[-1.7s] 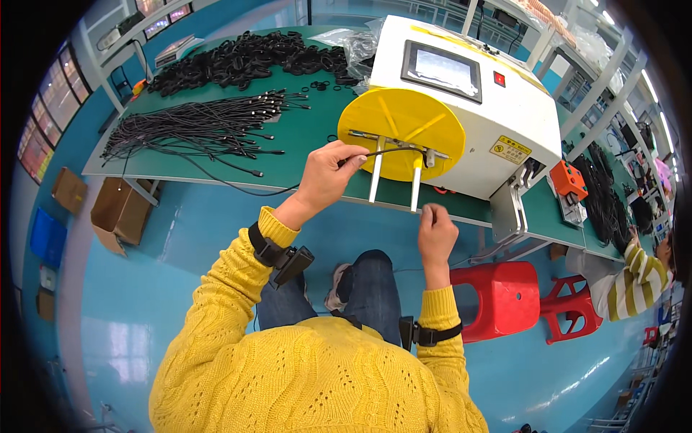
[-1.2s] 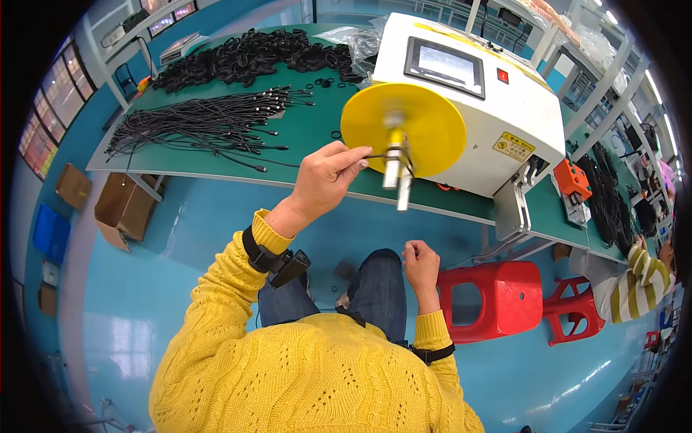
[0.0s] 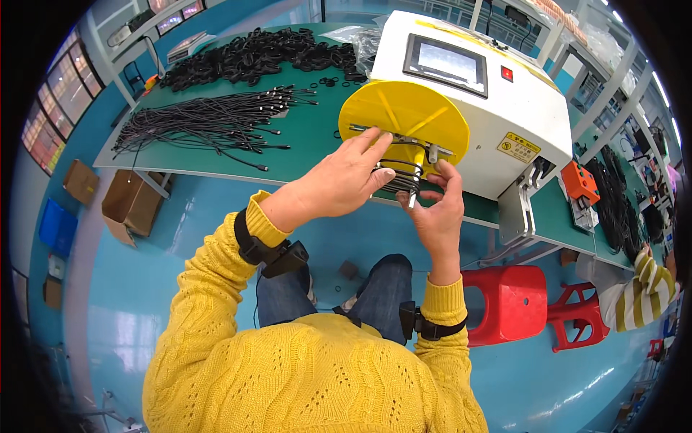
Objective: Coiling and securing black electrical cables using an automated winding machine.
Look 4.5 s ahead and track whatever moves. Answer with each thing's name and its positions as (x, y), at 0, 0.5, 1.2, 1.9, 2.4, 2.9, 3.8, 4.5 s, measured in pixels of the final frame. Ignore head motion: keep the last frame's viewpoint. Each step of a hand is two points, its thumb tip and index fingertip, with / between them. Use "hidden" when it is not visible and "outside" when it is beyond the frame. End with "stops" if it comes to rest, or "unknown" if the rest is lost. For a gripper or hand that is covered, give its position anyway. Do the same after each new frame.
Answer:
black cable: (398, 176) (394, 182) (397, 181) (396, 235) (343, 232) (353, 242) (346, 247) (397, 163)
left hand: (388, 172)/(384, 133) (380, 171)/(383, 147) (387, 173)/(388, 152) (379, 266)/(389, 259) (359, 147)/(364, 151) (381, 149)/(387, 168) (380, 148)/(380, 169) (369, 174)/(375, 158)
right hand: (405, 187)/(436, 167) (392, 206)/(418, 165) (491, 190)/(419, 166) (439, 212)/(408, 194) (327, 278)/(332, 267) (339, 301)/(343, 295) (358, 292)/(361, 282) (362, 293)/(366, 286)

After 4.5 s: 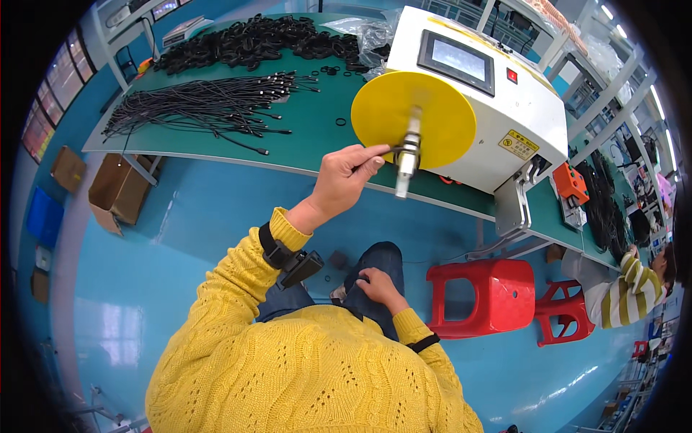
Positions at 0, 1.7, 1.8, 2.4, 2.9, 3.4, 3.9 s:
black cable: (408, 150) (414, 168) (415, 169) (414, 169) (415, 171) (398, 226) (347, 239)
left hand: (380, 160)/(387, 145) (405, 169)/(397, 129) (405, 167)/(397, 128) (410, 166)/(405, 131) (406, 177)/(400, 164) (389, 231)/(381, 220) (365, 240)/(367, 241)
right hand: (358, 282)/(361, 275) (424, 182)/(443, 161) (428, 181)/(451, 156) (415, 179)/(443, 143) (408, 176)/(429, 165) (391, 223)/(408, 221) (349, 236)/(357, 228)

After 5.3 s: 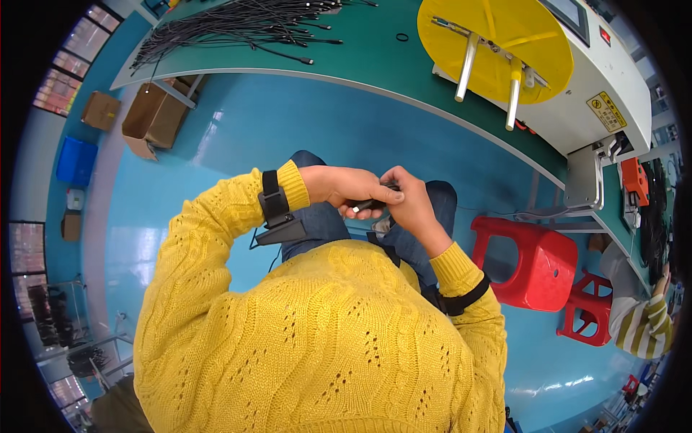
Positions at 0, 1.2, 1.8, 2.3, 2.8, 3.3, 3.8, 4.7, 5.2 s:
black cable: (378, 197) (364, 196) (304, 134) (351, 143) (360, 143) (377, 175) (364, 173) (373, 172) (379, 182)
small black rubber band: (402, 37) (402, 37) (374, 48) (365, 140) (368, 177) (383, 170) hidden hidden hidden
left hand: (399, 205)/(374, 215) (368, 222)/(360, 220) (322, 139)/(321, 143) (370, 154)/(369, 158) (376, 154)/(372, 155) (383, 200)/(380, 195) (362, 185)/(376, 186) (372, 172)/(377, 174) (388, 207)/(379, 197)
right hand: (381, 191)/(386, 178) (366, 190)/(364, 176) (378, 43)/(384, 42) (373, 143)/(372, 154) (379, 198)/(374, 203) (385, 180)/(379, 152) (389, 161)/(386, 153) (382, 170)/(383, 164) (370, 173)/(375, 171)

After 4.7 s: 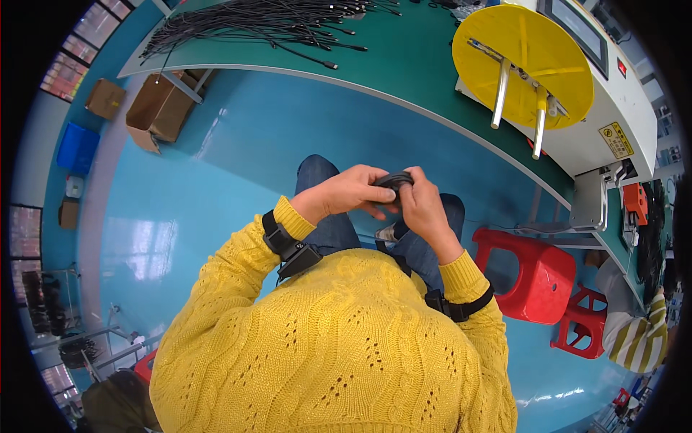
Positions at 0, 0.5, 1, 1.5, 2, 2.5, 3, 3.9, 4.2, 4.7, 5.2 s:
black cable: (394, 184) (398, 194) (375, 183) outside hidden hidden hidden hidden hidden hidden hidden
clear plastic bag of rubber bands: outside outside outside outside outside outside outside outside (501, 4) outside outside
left hand: (393, 184)/(397, 186) (406, 219)/(396, 209) (384, 174)/(383, 187) outside (295, 25)/(291, 21) (290, 32)/(287, 27) (290, 43)/(288, 35) (285, 54)/(283, 45) stops
right hand: (402, 182)/(403, 176) (391, 185)/(395, 183) (422, 174)/(414, 187) (405, 231)/(408, 233) (360, 118)/(360, 123) outside outside outside (473, 2)/(484, 3) outside outside

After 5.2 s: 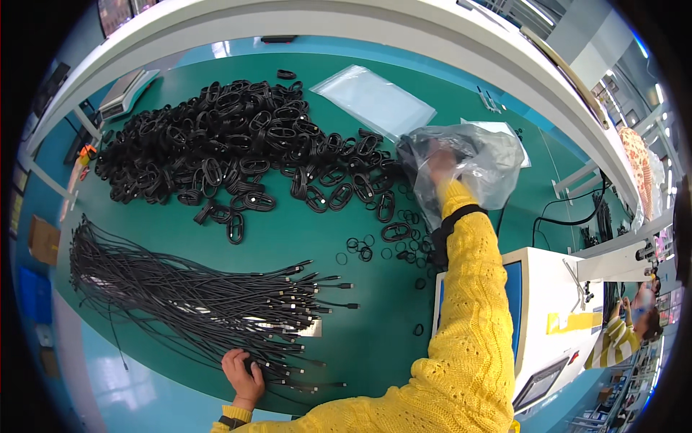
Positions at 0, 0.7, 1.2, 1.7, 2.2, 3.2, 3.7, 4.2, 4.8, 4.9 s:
handful of black rubber bands: hidden (467, 164) (452, 251) (434, 287) (383, 328) (383, 342) stops
clear plastic bag of rubber bands: (460, 167) (474, 174) (441, 220) stops
left hand: (253, 366)/(246, 357) (258, 359)/(251, 351) (260, 356)/(252, 349) (259, 355)/(252, 347) (258, 354)/(251, 347) (329, 362)/(325, 347) (370, 360)/(371, 351) (333, 352)/(332, 345) (204, 359)/(201, 350) (204, 355)/(201, 347)
right hand: (423, 147)/(427, 138) (464, 180)/(477, 173) (443, 243)/(463, 247) (438, 281)/(460, 285) (402, 330)/(430, 310) (398, 374)/(398, 358) (398, 362)/(390, 352) (399, 370)/(389, 364) (398, 365)/(390, 360) (398, 364)/(390, 360)

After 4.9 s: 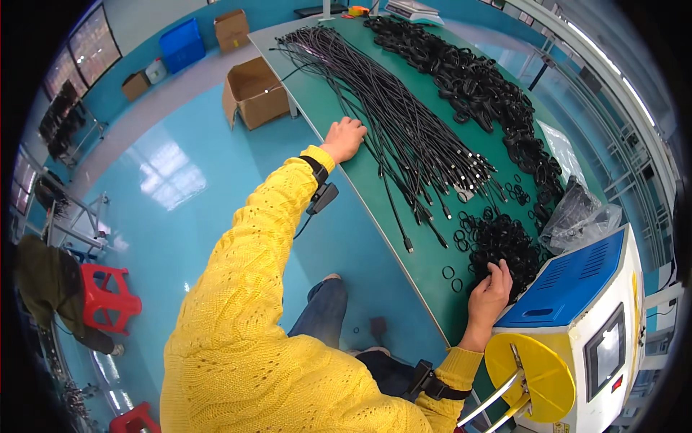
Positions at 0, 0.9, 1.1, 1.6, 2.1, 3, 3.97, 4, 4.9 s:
black cable: (361, 135) (312, 232) (326, 281) (440, 356) (445, 323) (447, 327) (497, 417) (497, 419) (489, 409)
left hand: (356, 138)/(363, 133) (340, 262)/(347, 263) (361, 304)/(369, 305) (477, 407)/(492, 407) (506, 376)/(512, 372) (498, 370)/(513, 366) (482, 416)/(502, 413) (482, 419)/(502, 416) (486, 412)/(514, 403)
right hand: (493, 278)/(494, 265) (444, 329)/(453, 309) (419, 392)/(430, 380) (499, 425)/(509, 426) (513, 393)/(514, 394) (438, 411)/(437, 409) (465, 418)/(467, 415) (470, 419)/(472, 417) (489, 413)/(516, 412)

